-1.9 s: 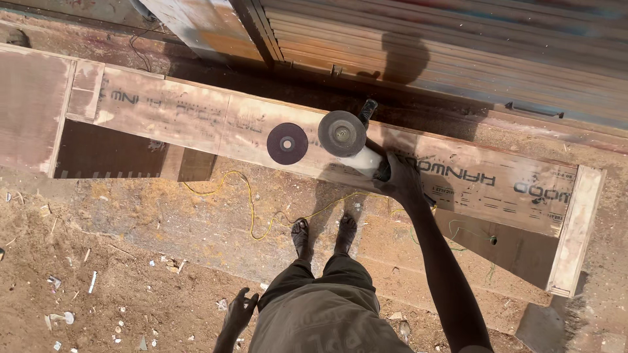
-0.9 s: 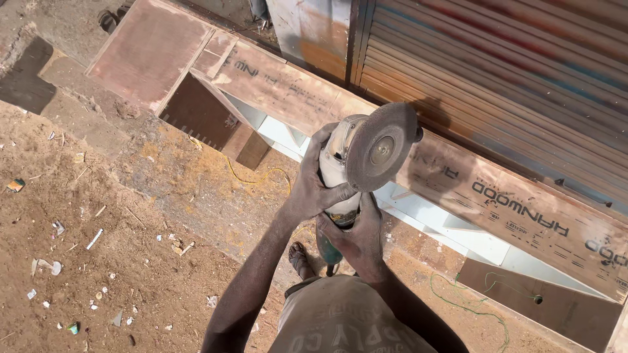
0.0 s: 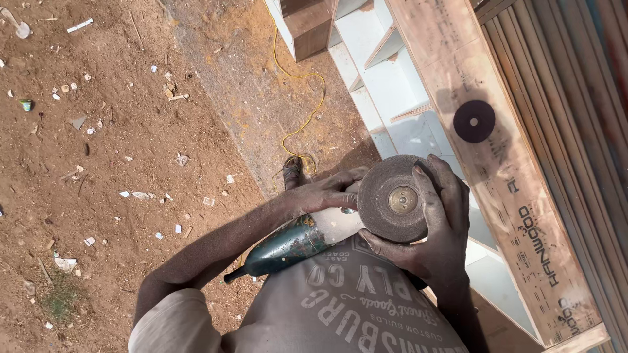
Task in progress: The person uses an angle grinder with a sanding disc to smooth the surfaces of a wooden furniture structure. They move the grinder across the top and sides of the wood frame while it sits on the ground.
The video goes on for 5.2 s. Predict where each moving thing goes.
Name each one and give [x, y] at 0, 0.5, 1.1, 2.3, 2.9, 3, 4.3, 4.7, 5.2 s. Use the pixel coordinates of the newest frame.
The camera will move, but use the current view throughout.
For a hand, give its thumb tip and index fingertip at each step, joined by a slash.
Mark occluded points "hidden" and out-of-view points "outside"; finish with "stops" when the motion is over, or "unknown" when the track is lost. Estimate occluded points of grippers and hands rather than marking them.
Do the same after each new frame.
angle grinder: [329, 227] [347, 215] [346, 222] [341, 226] [345, 229] [350, 230] stops
worn gray-brown sanding disc: [400, 199] [426, 203] [417, 215] [419, 213] [412, 216] [415, 228] [412, 239] [410, 226] [415, 219]
round metal lock nut: [402, 200] [428, 207] hidden hidden hidden hidden hidden hidden hidden
left hand: [358, 206]/[364, 172] [393, 207]/[407, 178] [383, 207]/[398, 178] [386, 210]/[398, 183] [394, 216]/[408, 191] [392, 216]/[402, 183] [395, 224]/[407, 203] [392, 221]/[401, 203] [399, 218]/[409, 203]
right hand: [363, 235]/[415, 168] [376, 227]/[444, 192] [391, 260]/[398, 196] [378, 223]/[436, 178] [373, 240]/[410, 190] [387, 259]/[395, 204] [383, 285]/[396, 220] [384, 247]/[405, 191] [382, 229]/[416, 186]

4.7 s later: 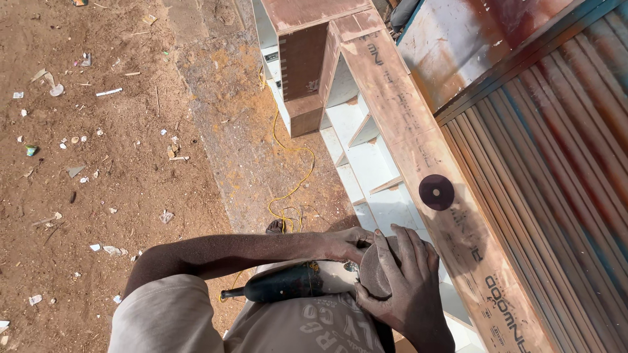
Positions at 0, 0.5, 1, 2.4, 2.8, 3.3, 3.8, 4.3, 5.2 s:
angle grinder: [330, 277] [331, 274] [336, 275] [316, 268] [321, 256] [314, 255] [275, 236] [290, 245] [327, 268]
worn gray-brown sanding disc: [383, 268] [387, 264] [394, 266] [393, 263] [381, 255] [363, 256] [322, 223] [338, 236] [380, 270]
round metal lock nut: hidden hidden hidden [378, 268] [381, 255] [423, 273] hidden hidden hidden
left hand: [367, 271]/[376, 256] [373, 269]/[382, 257] [376, 270]/[386, 255] [359, 261]/[360, 239] [362, 252]/[370, 230] [340, 217]/[340, 220] [316, 201]/[313, 190] [344, 241]/[335, 229] [375, 241]/[376, 257]
right hand: [359, 288]/[380, 236] [358, 273]/[388, 234] [363, 282]/[390, 242] [416, 280]/[411, 279] [391, 292]/[412, 272] [394, 286]/[433, 272] [400, 294]/[423, 280] [397, 285]/[408, 278] [413, 319]/[434, 311]

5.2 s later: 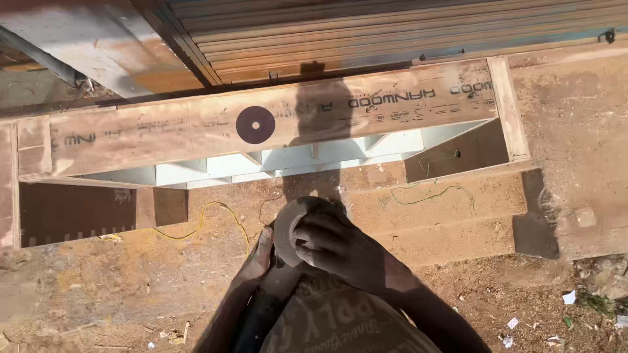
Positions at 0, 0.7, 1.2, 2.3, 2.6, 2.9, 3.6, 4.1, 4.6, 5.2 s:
angle grinder: [278, 284] [238, 317] [233, 299] [215, 242] [201, 242] [205, 243] [197, 245] [200, 273] [197, 287] [188, 240]
worn gray-brown sanding disc: [299, 227] [231, 268] [213, 249] [123, 183] [59, 190] [85, 194] [125, 141] [213, 176] outside hidden
round metal lock nut: hidden hidden [186, 256] [211, 152] hidden hidden hidden hidden hidden hidden
left hand: [265, 230]/[290, 222] [216, 267]/[232, 251] [206, 258]/[217, 240] [176, 213]/[191, 203] [164, 217]/[187, 196] [172, 217]/[189, 200] [167, 216]/[181, 200] [164, 249]/[178, 238] [152, 273]/[169, 267] [154, 207]/[174, 197]
right hand: [308, 268]/[301, 253] [233, 303]/[212, 298] [202, 264]/[175, 255] [199, 174]/[187, 150] [151, 196]/[137, 156] [167, 184]/[159, 156] [203, 101]/[197, 99] [234, 163]/[232, 162] [72, 125]/[75, 134] [151, 155]/[151, 141]

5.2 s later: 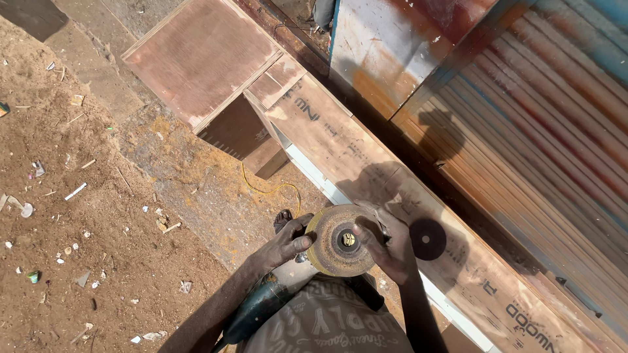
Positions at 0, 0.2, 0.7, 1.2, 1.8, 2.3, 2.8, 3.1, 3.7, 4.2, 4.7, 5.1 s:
angle grinder: [292, 277] [299, 281] [292, 289] [301, 282] [304, 266] stops
dark maroon sanding disc: [426, 239] [426, 239] [413, 236] [412, 237] [419, 237] [415, 230] [438, 279] [374, 251] [365, 253] stops
round metal lock nut: hidden hidden hidden hidden hidden hidden hidden hidden [425, 281] [398, 266] [371, 251] [370, 249]
left hand: [307, 240]/[308, 219] [314, 247]/[321, 222] [309, 245]/[315, 226] [318, 239]/[324, 225] [326, 225]/[334, 213] [331, 227]/[338, 212] [333, 221]/[346, 214] [332, 224]/[340, 215] [334, 224]/[341, 215] [335, 227]/[352, 221] [335, 227]/[343, 216] [332, 228]/[339, 215]
right hand: [360, 229]/[362, 204] [359, 242]/[368, 220] [408, 237]/[426, 236] [415, 237]/[432, 238] [351, 294]/[415, 245] [342, 284]/[408, 233] [460, 287]/[472, 274] [382, 251]/[409, 236] [396, 256]/[424, 239] [351, 259]/[367, 233] [362, 264]/[382, 244] [350, 262]/[371, 256]

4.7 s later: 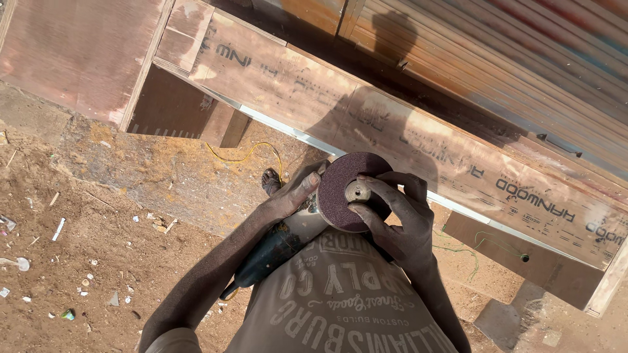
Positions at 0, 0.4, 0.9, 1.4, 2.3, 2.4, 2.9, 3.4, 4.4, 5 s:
right hand: [353, 207]/[365, 181] [340, 210]/[359, 197] [330, 237]/[358, 181] [333, 239]/[366, 166] [351, 205]/[357, 190] [350, 205]/[360, 185] [342, 206]/[357, 193] [344, 207]/[361, 193] [353, 207]/[364, 196] [360, 208]/[373, 193]

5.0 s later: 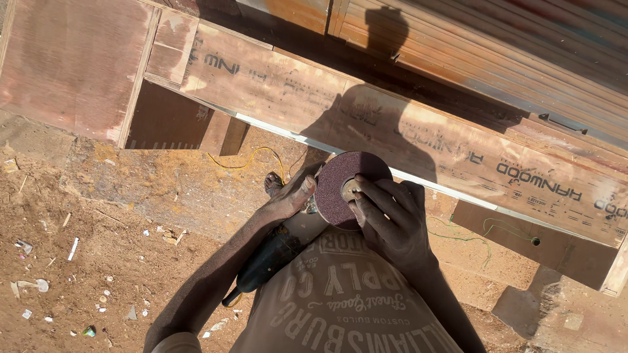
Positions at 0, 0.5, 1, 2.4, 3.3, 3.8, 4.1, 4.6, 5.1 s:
angle grinder: [304, 227] [304, 226] [309, 222] [322, 233] [411, 279] [430, 271] [420, 251] [426, 243] [425, 254]
dark maroon sanding disc: [353, 190] [353, 191] [361, 191] [394, 239] [454, 275] [476, 263] [499, 269] [478, 241] [466, 229]
round metal lock nut: [352, 191] [354, 192] [361, 192] [369, 230] [416, 255] [449, 254] [473, 261] [479, 242] [427, 221]
left hand: [309, 191]/[319, 175] [303, 177]/[302, 165] [318, 177]/[328, 163] [346, 220]/[360, 201] [403, 242]/[412, 227] [431, 247]/[444, 234] [458, 246]/[470, 234] [457, 231]/[474, 223] [412, 223]/[414, 203]
right hand: [351, 211]/[361, 195] [362, 217]/[381, 189] [403, 208]/[425, 178] [446, 251]/[469, 220] [544, 325]/[541, 297] [530, 282]/[537, 258] [548, 245]/[549, 219] [602, 266]/[596, 253] [534, 298]/[559, 257]

